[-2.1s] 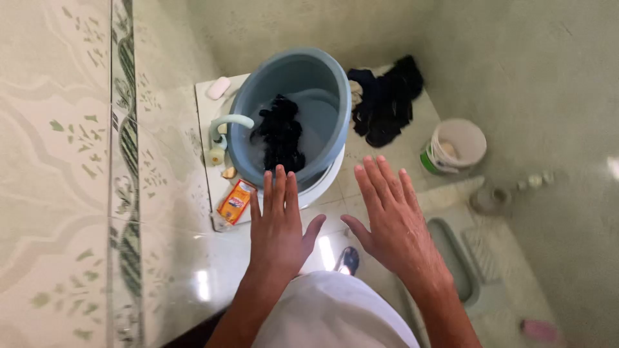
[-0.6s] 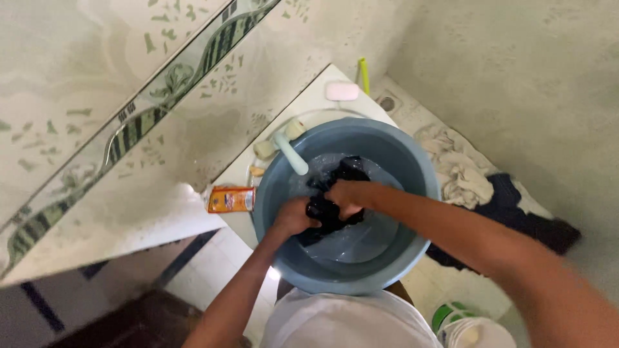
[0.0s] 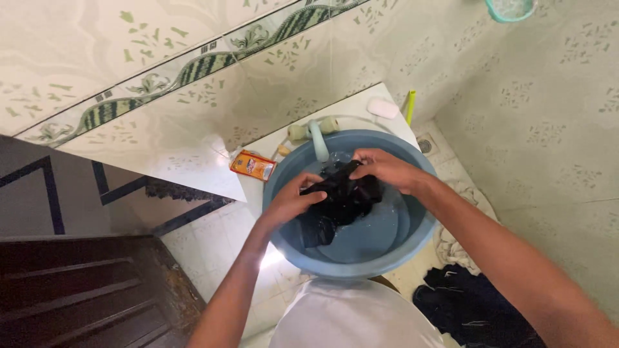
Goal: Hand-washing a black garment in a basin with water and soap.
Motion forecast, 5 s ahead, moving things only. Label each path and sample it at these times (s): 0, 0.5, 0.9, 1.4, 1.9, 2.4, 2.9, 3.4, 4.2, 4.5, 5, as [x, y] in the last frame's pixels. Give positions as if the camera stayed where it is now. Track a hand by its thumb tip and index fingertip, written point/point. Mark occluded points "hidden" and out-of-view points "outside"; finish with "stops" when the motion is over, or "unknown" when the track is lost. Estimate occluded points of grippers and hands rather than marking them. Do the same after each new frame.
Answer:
black garment: [340, 200] [341, 198] [342, 191] [340, 202] [346, 211] [351, 197] [317, 198] [339, 185] [330, 192] [324, 176] [317, 161]
left hand: [323, 195]/[321, 184] [294, 177]/[298, 182] [305, 177]/[307, 162] [274, 169]/[300, 177] [312, 173]/[327, 170] [307, 172]/[317, 174] [298, 160]/[301, 154] [300, 161]/[291, 144] [320, 169]/[325, 153] [302, 142]/[318, 139] [290, 121]/[305, 120]
right hand: [352, 176]/[357, 173] [364, 160]/[355, 155] [371, 152]/[358, 157] [368, 144]/[348, 155] [316, 157]/[324, 168] [311, 175]/[315, 186] [331, 171]/[323, 174] [379, 158]/[359, 146] [335, 147]/[329, 150] [345, 156]/[369, 164] [330, 204]/[332, 200]

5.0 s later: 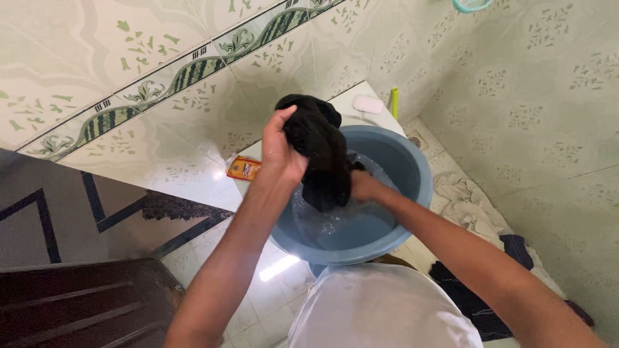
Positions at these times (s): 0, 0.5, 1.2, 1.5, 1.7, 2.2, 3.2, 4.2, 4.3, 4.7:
black garment: [319, 150] [324, 166] [328, 158] [319, 171] [327, 172] [344, 182] [333, 180] [312, 191] [315, 193] [317, 195]
left hand: [292, 107]/[305, 105] [271, 151]/[265, 147] [308, 149]/[302, 135] [291, 136]/[303, 138] [286, 148]/[297, 150] [341, 173]/[298, 134] [309, 180]/[281, 162] [316, 197]/[324, 214] [321, 200]/[331, 214] [353, 215]/[347, 227]
right hand: [336, 192]/[337, 189] [392, 126]/[397, 139] [345, 150]/[341, 147] [345, 177]/[340, 170] [357, 131]/[360, 138] [315, 149]/[323, 144] [364, 126]/[368, 131] [276, 165]/[265, 145] [286, 175]/[276, 162] [334, 206]/[338, 198]

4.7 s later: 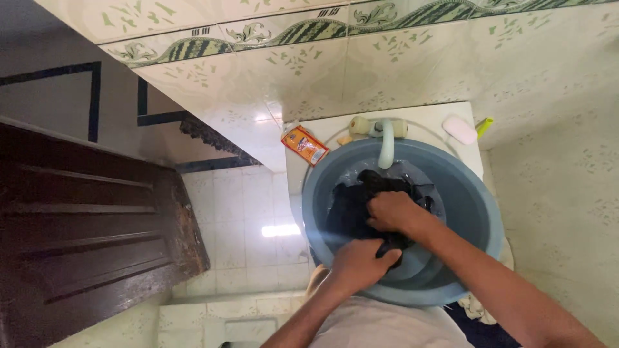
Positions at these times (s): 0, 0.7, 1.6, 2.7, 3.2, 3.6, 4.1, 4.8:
black garment: [363, 208] [362, 216] [387, 220] [410, 198] [401, 205] [411, 199] stops
small yellow soap bar: [344, 139] hidden [364, 166] hidden [418, 220] [405, 218] [396, 220] [380, 231]
left hand: [398, 253]/[383, 257] [362, 215]/[380, 224] [361, 210]/[371, 204] [369, 193]/[387, 198] [378, 192]/[391, 193] [391, 215]/[402, 186] [383, 194]/[405, 187] [376, 188]/[419, 185]
right hand: [372, 224]/[379, 217] [335, 147]/[335, 145] [375, 164]/[371, 159] [385, 231]/[383, 212] [412, 223]/[408, 208] [398, 226]/[399, 208] [388, 231]/[392, 209] [381, 243]/[378, 225]

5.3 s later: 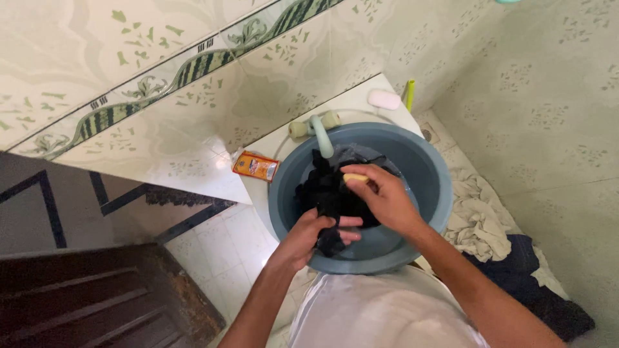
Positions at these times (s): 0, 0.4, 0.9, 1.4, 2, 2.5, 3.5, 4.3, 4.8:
black garment: [334, 198] [333, 198] [334, 197] [337, 187] [341, 185] [341, 190] [339, 202] [344, 191] [327, 199]
small yellow soap bar: [355, 178] [345, 182] [331, 189] [337, 193] hidden hidden [337, 151] [334, 165] [333, 173]
left hand: [332, 220]/[348, 209] [324, 236]/[336, 210] [327, 238]/[334, 219] [341, 224]/[342, 221] [334, 224]/[338, 225] [308, 216]/[319, 223] [304, 194]/[313, 176] [313, 219]/[311, 178] [295, 219]/[305, 172]
right hand: [351, 183]/[345, 170] [323, 207]/[311, 188] [319, 191]/[318, 186] [324, 192]/[320, 197] [310, 195]/[304, 205] [302, 196]/[314, 216] [317, 147]/[322, 150] [303, 190]/[296, 181] [331, 153]/[322, 167]

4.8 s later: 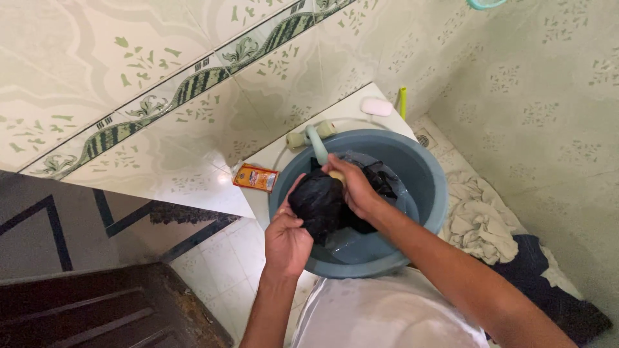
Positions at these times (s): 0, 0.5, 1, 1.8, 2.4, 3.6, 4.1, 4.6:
black garment: [331, 201] [338, 215] [341, 222] [342, 209] [352, 193] [340, 200] [332, 190] [341, 193]
small yellow soap bar: [336, 176] hidden hidden [331, 182] hidden hidden [324, 142] hidden
left hand: [299, 221]/[308, 176] [325, 224]/[333, 198] [326, 243]/[329, 191] [316, 204]/[331, 202] [310, 223]/[312, 203] [285, 208]/[310, 175] [263, 170]/[273, 171] [290, 157]/[298, 148]
right hand: [333, 156]/[325, 171] [307, 151]/[310, 167] [314, 190]/[307, 184] [314, 151]/[314, 181] [294, 196]/[295, 193] [316, 143]/[315, 158] [317, 118]/[318, 140] [328, 94]/[325, 115]

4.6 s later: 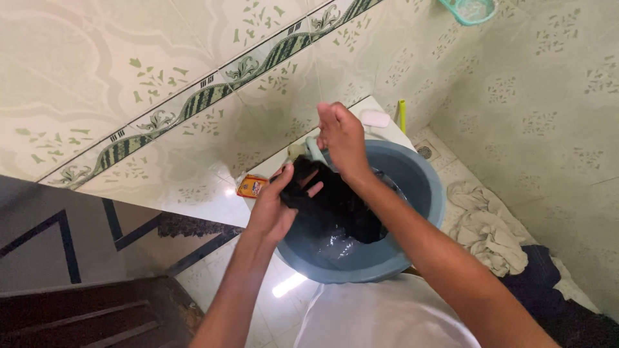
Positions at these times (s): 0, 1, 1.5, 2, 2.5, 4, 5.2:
small yellow soap bar: hidden hidden hidden [331, 153] [320, 149] hidden [263, 161]
left hand: [288, 167]/[296, 158] [296, 215]/[301, 171] [303, 223]/[307, 184] [299, 223]/[306, 173] [301, 178]/[307, 186] [282, 163]/[299, 162] [281, 180]/[298, 171]
right hand: [323, 106]/[322, 127] [297, 168]/[292, 163] [299, 188]/[293, 187] [309, 146]/[310, 160] [301, 142]/[301, 154] [309, 137]/[299, 131] [275, 147]/[272, 139]

